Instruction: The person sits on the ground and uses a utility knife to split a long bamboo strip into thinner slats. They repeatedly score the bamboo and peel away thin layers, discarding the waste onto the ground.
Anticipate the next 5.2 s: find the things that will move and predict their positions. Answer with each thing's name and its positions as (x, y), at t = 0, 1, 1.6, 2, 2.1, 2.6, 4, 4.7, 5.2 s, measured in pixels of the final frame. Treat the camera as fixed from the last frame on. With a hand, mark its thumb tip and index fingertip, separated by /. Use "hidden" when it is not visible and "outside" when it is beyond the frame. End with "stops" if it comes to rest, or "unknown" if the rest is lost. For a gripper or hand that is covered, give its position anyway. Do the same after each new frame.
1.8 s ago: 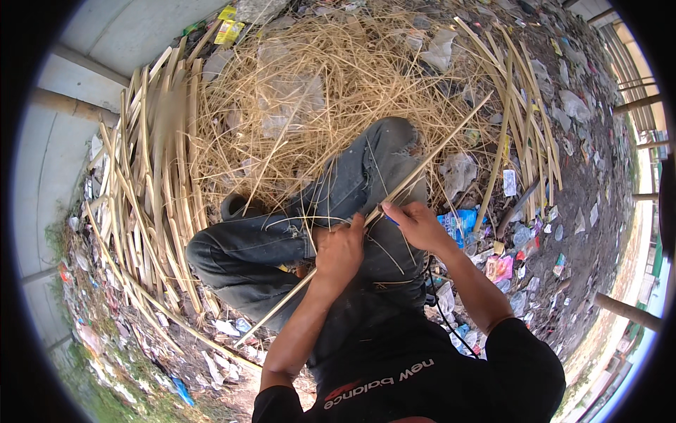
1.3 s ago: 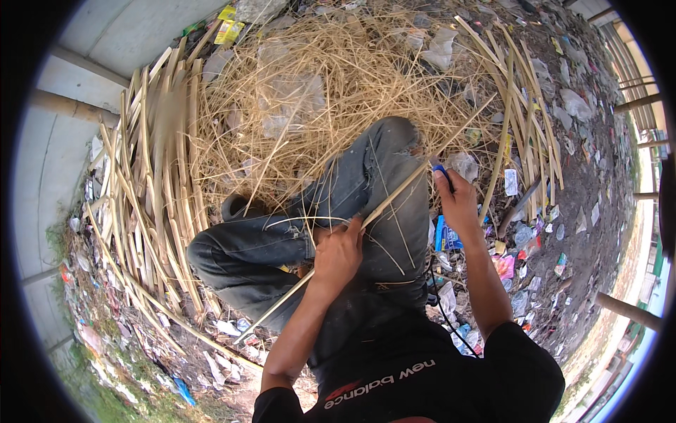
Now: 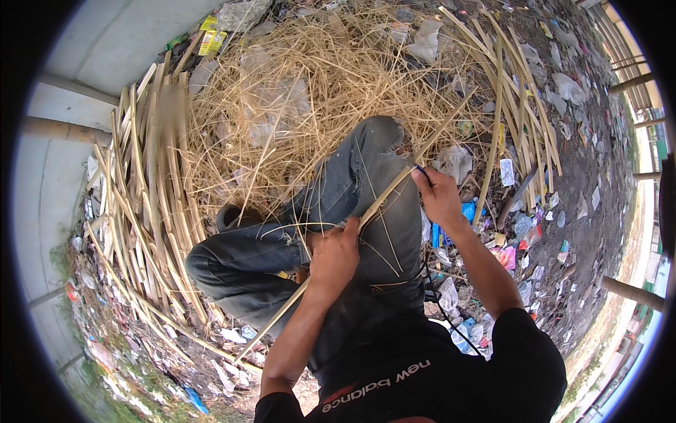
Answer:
long bamboo strip: (363, 220) (365, 217) (363, 215) (360, 217) (361, 215) (349, 224) (331, 240) (328, 244) (333, 239)
blue utility knife: (424, 177) (456, 151) (447, 150) (422, 167) (418, 168) (402, 191) (430, 155) (441, 152) (404, 183)
left hand: (355, 233)/(351, 227) (357, 230)/(351, 226) (356, 228)/(350, 222) (357, 228)/(349, 224) (356, 228)/(348, 224) (337, 242)/(334, 234) (311, 266)/(306, 260) (305, 272)/(301, 268) (316, 263)/(312, 257)
right hand: (410, 178)/(416, 188) (449, 149)/(454, 160) (444, 150)/(447, 163) (413, 174)/(423, 180) (407, 176)/(417, 181) (403, 184)/(416, 187) (418, 160)/(426, 169) (435, 153)/(444, 169) (399, 183)/(418, 191)

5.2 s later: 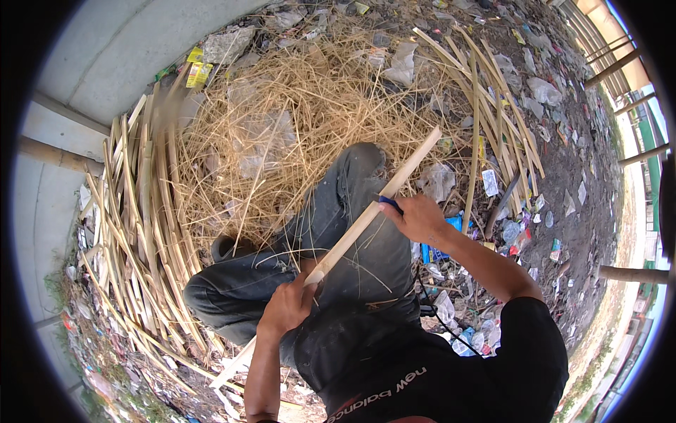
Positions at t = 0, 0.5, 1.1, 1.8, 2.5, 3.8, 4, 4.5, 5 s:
long bamboo strip: (326, 263) (320, 270) (324, 268) (329, 263) (310, 282) (316, 272) (311, 279) (297, 284) (300, 282)
blue utility knife: (391, 204) (450, 159) (388, 227) (395, 205) (475, 163) (397, 222) (429, 184) (409, 207) (395, 213)
left hand: (312, 287)/(308, 282) (303, 290)/(297, 289) (303, 291)/(304, 282) (314, 279)/(308, 289) (288, 300)/(283, 319) (295, 292)/(290, 300) (289, 297)/(287, 304) (275, 308)/(274, 309) (278, 304)/(273, 312)
right hand: (386, 204)/(404, 210) (437, 156)/(446, 175) (390, 217)/(407, 227) (392, 205)/(402, 213) (468, 154)/(472, 171) (396, 220)/(409, 229) (431, 182)/(439, 197) (408, 206)/(417, 212) (398, 209)/(409, 219)

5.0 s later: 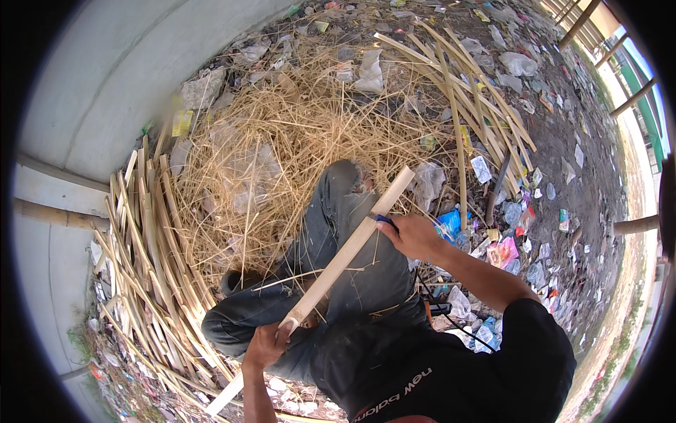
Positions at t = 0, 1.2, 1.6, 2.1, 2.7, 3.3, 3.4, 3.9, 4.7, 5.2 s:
long bamboo strip: (307, 302) (308, 295) (334, 266) (343, 261) (344, 261) (336, 269) (331, 272) (308, 292) (305, 293) (325, 273)
blue utility knife: (386, 221) (402, 203) (377, 238) (387, 224) (384, 236) (391, 228) (392, 227) (443, 172) (439, 168) (395, 211)
left hand: (289, 326)/(287, 334) (291, 317)/(286, 320) (329, 276)/(322, 276) (337, 270)/(332, 268) (334, 275)/(332, 259) (322, 290)/(317, 272) (313, 296)/(310, 277) (287, 316)/(286, 293) (284, 317)/(285, 295) (310, 295)/(310, 278)
right hand: (386, 217)/(401, 225) (379, 206)/(393, 202) (372, 239)/(384, 237) (381, 225)/(394, 232) (381, 235)/(397, 238) (389, 225)/(401, 227) (392, 219)/(404, 221) (435, 170)/(443, 187) (427, 163)/(430, 184) (366, 224)/(391, 219)

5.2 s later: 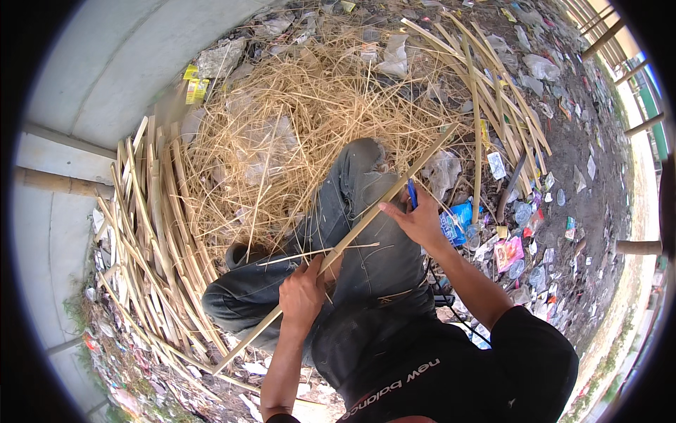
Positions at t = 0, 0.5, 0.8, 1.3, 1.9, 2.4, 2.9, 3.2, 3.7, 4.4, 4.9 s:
long bamboo strip: (336, 252) (93, 210) (58, 272) (285, 231) (339, 216) (338, 219) (320, 211) (282, 216) (301, 223) (333, 218) (352, 217)
blue utility knife: (412, 195) (402, 201) (373, 228) (349, 176) (396, 173) (436, 150) (389, 216) (363, 210) (402, 182) (463, 152) (513, 138)
left hand: (318, 274)/(319, 256) (95, 223)/(112, 211) (55, 269)/(58, 227) (288, 227)/(293, 214) (330, 260)/(306, 233) (340, 244)/(328, 235) (322, 239)/(311, 227) (287, 252)/(279, 241) (302, 258)/(294, 247) (331, 249)/(317, 237) (350, 238)/(348, 232)
right hand: (382, 205)/(406, 203) (373, 208)/(385, 207) (342, 236)/(352, 235) (322, 183)/(328, 194) (374, 166)/(387, 179) (439, 153)/(441, 156) (374, 234)/(378, 205) (361, 211)/(368, 199) (402, 196)/(398, 170) (460, 176)/(466, 135) (505, 147)/(511, 147)

